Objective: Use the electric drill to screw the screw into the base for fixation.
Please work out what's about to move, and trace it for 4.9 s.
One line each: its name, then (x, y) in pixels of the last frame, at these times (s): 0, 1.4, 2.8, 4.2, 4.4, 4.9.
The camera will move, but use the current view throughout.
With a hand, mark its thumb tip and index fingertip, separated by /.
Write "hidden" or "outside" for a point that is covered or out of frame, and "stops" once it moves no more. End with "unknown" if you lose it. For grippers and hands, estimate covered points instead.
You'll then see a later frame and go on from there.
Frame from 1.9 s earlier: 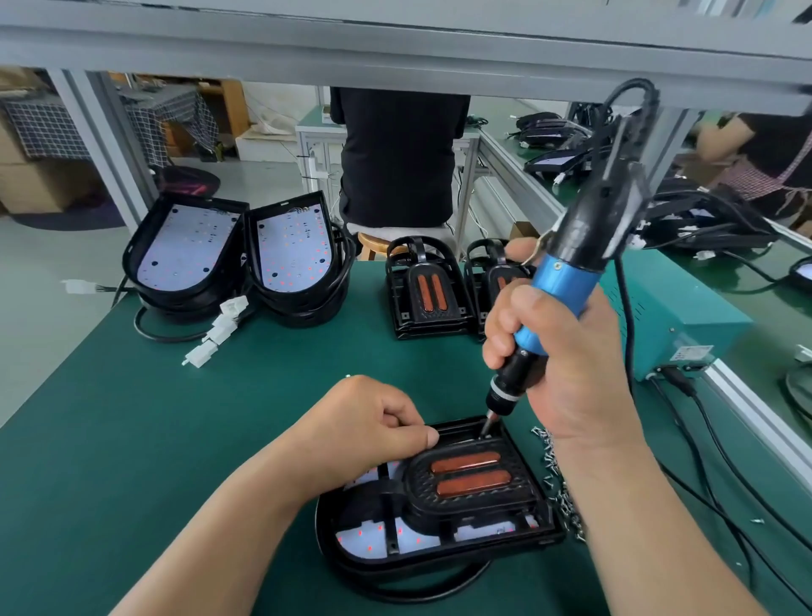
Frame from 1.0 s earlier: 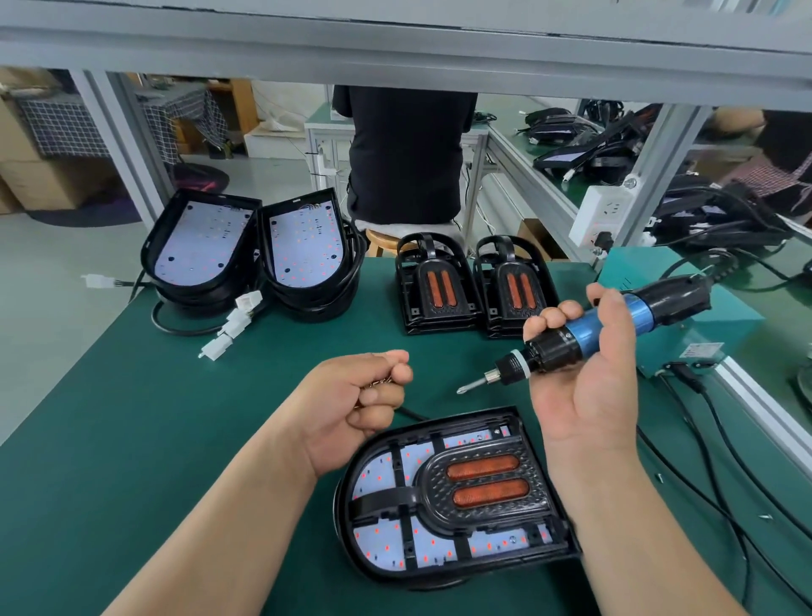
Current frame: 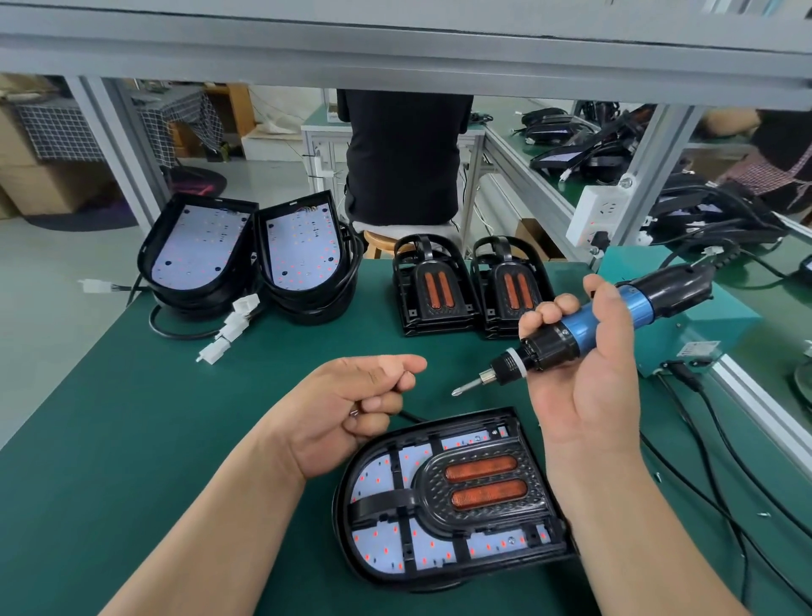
blue and black electric screwdriver: (600, 321) (563, 309) (505, 307) (482, 319) (503, 333) (572, 321)
left hand: (401, 378)/(422, 375) (427, 410)/(434, 400) (387, 446)/(381, 445) (387, 438)/(373, 444) (388, 438)/(379, 442) (372, 390)/(394, 390)
right hand: (589, 284)/(582, 288) (551, 278)/(543, 284) (452, 322)/(467, 288) (423, 344)/(424, 276) (442, 359)/(438, 285) (543, 307)/(547, 261)

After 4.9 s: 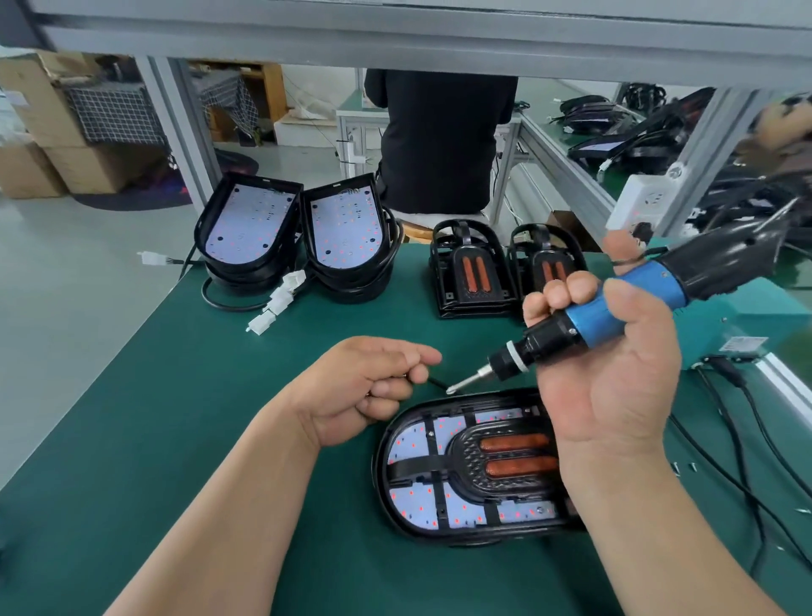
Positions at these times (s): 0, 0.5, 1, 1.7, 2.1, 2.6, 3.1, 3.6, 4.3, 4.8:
blue and black electric screwdriver: (622, 305) (626, 304) (621, 301) (617, 301) (610, 300) (611, 305) (610, 301) (560, 298) (517, 313) (515, 321)
left hand: (411, 366)/(433, 367) (428, 352)/(441, 357) (439, 376)/(449, 373) (439, 377)/(451, 372) (442, 382)/(450, 372) (440, 374)/(455, 370) (443, 411)/(439, 413) (442, 404)/(438, 407) (446, 408)/(427, 415) (440, 415)/(430, 418)
right hand: (592, 290)/(598, 245) (601, 280)/(615, 262) (599, 275)/(610, 260) (593, 277)/(603, 261) (585, 277)/(595, 259) (599, 273)/(596, 270) (595, 266)/(581, 264) (517, 297)/(503, 275) (466, 331)/(452, 292) (462, 346)/(447, 305)

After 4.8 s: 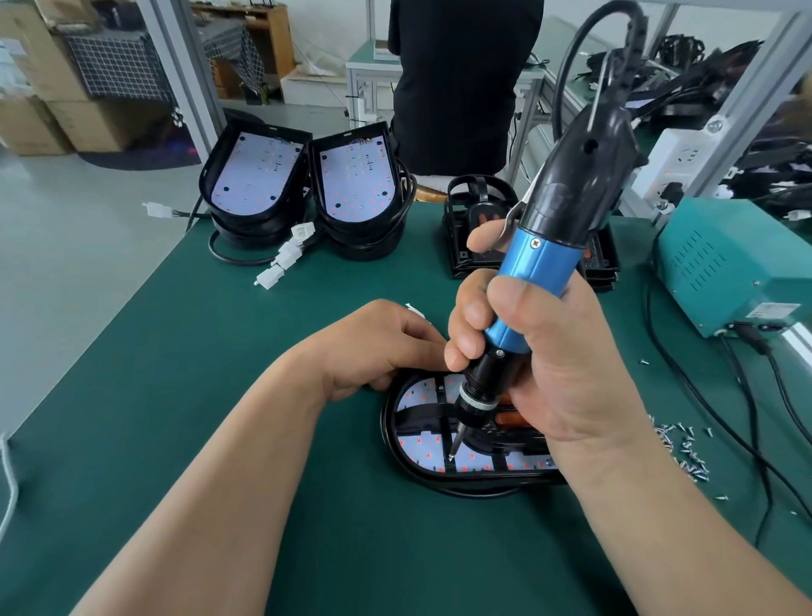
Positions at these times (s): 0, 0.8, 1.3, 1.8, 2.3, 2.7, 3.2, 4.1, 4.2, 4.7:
blue and black electric screwdriver: (539, 267) (545, 273) (618, 258) (626, 269) (622, 271) (639, 267) (644, 268) (642, 267) (639, 266) (629, 273)
handful of small silver screws: hidden hidden (387, 312) (412, 323) hidden hidden hidden hidden hidden hidden
left hand: (452, 369)/(441, 373) (454, 365)/(441, 371) (410, 297)/(420, 286) (426, 301)/(438, 308) (421, 313)/(441, 309) (434, 306)/(452, 307) (443, 310)/(441, 319) (446, 333)/(454, 320) (445, 332)/(453, 321) (451, 346)/(457, 333)
right hand: (481, 292)/(465, 250) (491, 306)/(453, 245) (590, 232)/(581, 212) (605, 235)/(600, 226) (600, 239)/(598, 230) (620, 232)/(622, 231) (626, 232)/(632, 234) (629, 231)/(631, 230) (623, 231)/(628, 230) (619, 234)/(613, 244)

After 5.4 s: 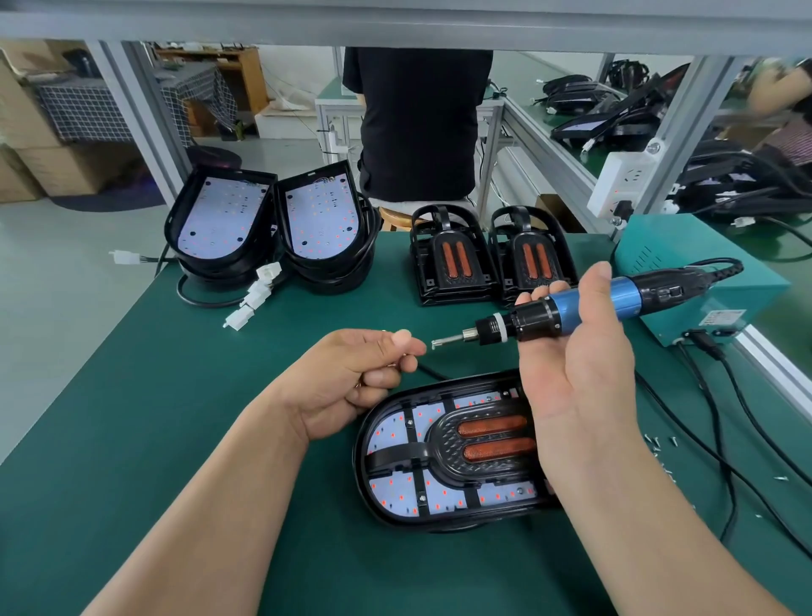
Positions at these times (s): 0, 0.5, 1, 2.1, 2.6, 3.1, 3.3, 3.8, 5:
blue and black electric screwdriver: (593, 304) (590, 300) (585, 302) (578, 295) (575, 295) (585, 301) (603, 302) (720, 315) (703, 316)
left hand: (407, 342)/(422, 355) (423, 369)/(435, 362) (428, 370)/(428, 365) (426, 375)/(429, 374) (428, 379)/(428, 379) (435, 363)/(435, 364) (420, 345)/(423, 363) (437, 394)/(436, 388) (435, 392)/(433, 391)
right hand: (590, 266)/(573, 275) (587, 265)/(571, 272) (578, 269)/(564, 274) (543, 268)/(557, 269) (544, 265)/(556, 273) (567, 269)/(566, 279) (591, 268)/(581, 278) (702, 274)/(681, 282) (643, 311)/(631, 280)

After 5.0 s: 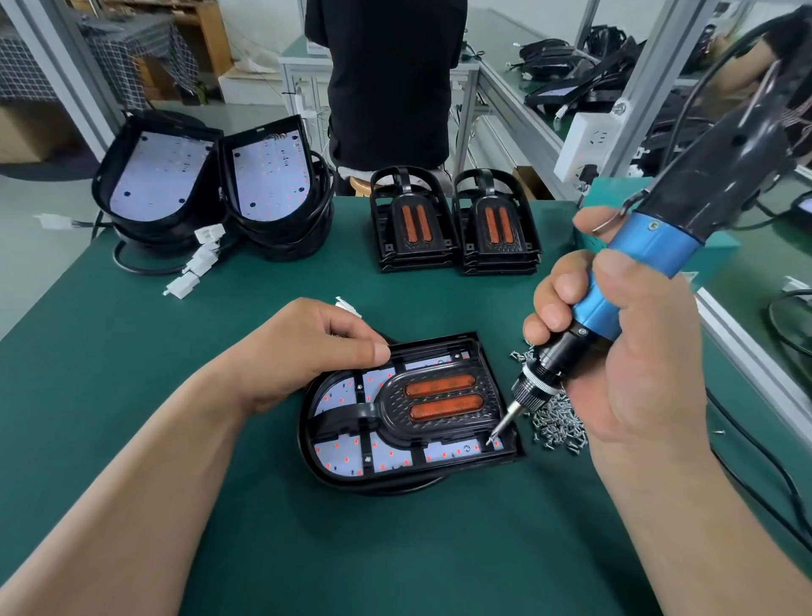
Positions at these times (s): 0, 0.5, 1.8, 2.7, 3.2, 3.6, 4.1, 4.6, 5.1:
blue and black electric screwdriver: (641, 264) (640, 275) (595, 281) (629, 307) (628, 317) (630, 327) stops
black lamp with orange-striped cover: (410, 411) (410, 414) (407, 416) (404, 417) (408, 418) (408, 417) (397, 418) (386, 420) (398, 412)
left hand: (384, 357)/(384, 357) (391, 359)/(387, 359) (388, 358)/(384, 362) (392, 364)/(386, 361) (394, 366)/(388, 361) (372, 313)/(379, 311) (356, 336)/(351, 346) (348, 335)/(327, 353) (369, 338)/(317, 366)
right hand: (585, 263)/(575, 232) (565, 292)/(557, 250) (590, 244)/(558, 257) (593, 314)/(626, 323) (593, 327)/(632, 297) (502, 375)/(496, 381) (495, 395)/(519, 398) (474, 383)/(497, 389) (476, 349)/(471, 359)

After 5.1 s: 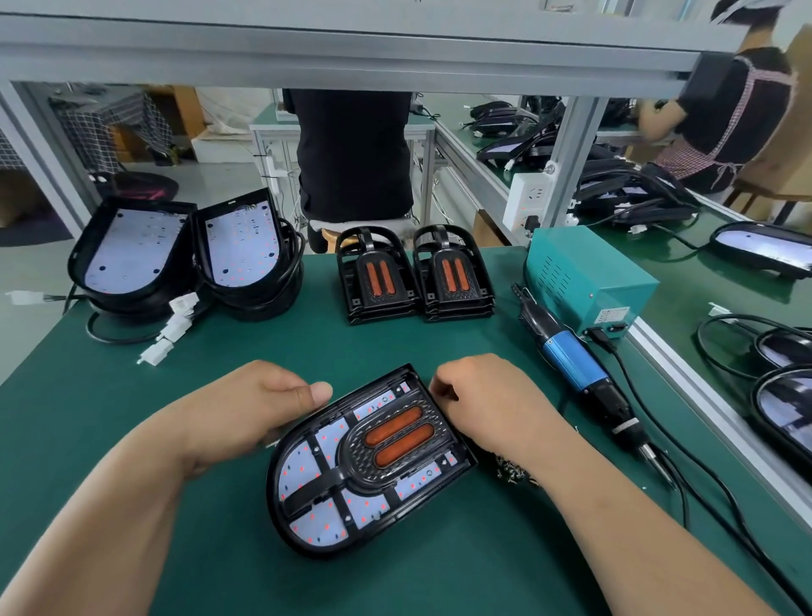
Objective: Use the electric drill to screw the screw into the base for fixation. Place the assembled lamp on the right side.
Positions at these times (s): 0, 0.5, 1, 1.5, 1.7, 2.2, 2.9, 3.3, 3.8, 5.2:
black lamp with orange-striped cover: (369, 460) (373, 455) (370, 427) (365, 393) (386, 375) (499, 313) (771, 255) outside outside hidden
left hand: (337, 392)/(289, 423) (348, 403)/(295, 408) (350, 377)/(322, 407) (328, 348)/(295, 390) (305, 330)/(319, 358) (297, 333)/(311, 355) (297, 331)/(310, 353) (285, 330)/(302, 355) (289, 328)/(307, 355) (284, 328)/(300, 356)
right hand: (440, 392)/(437, 401) (426, 375)/(426, 377) (439, 341)/(417, 346) (397, 398)/(383, 367) (423, 379)/(399, 360) (542, 314)/(513, 276) (800, 283)/(803, 283) outside outside (387, 283)/(380, 294)

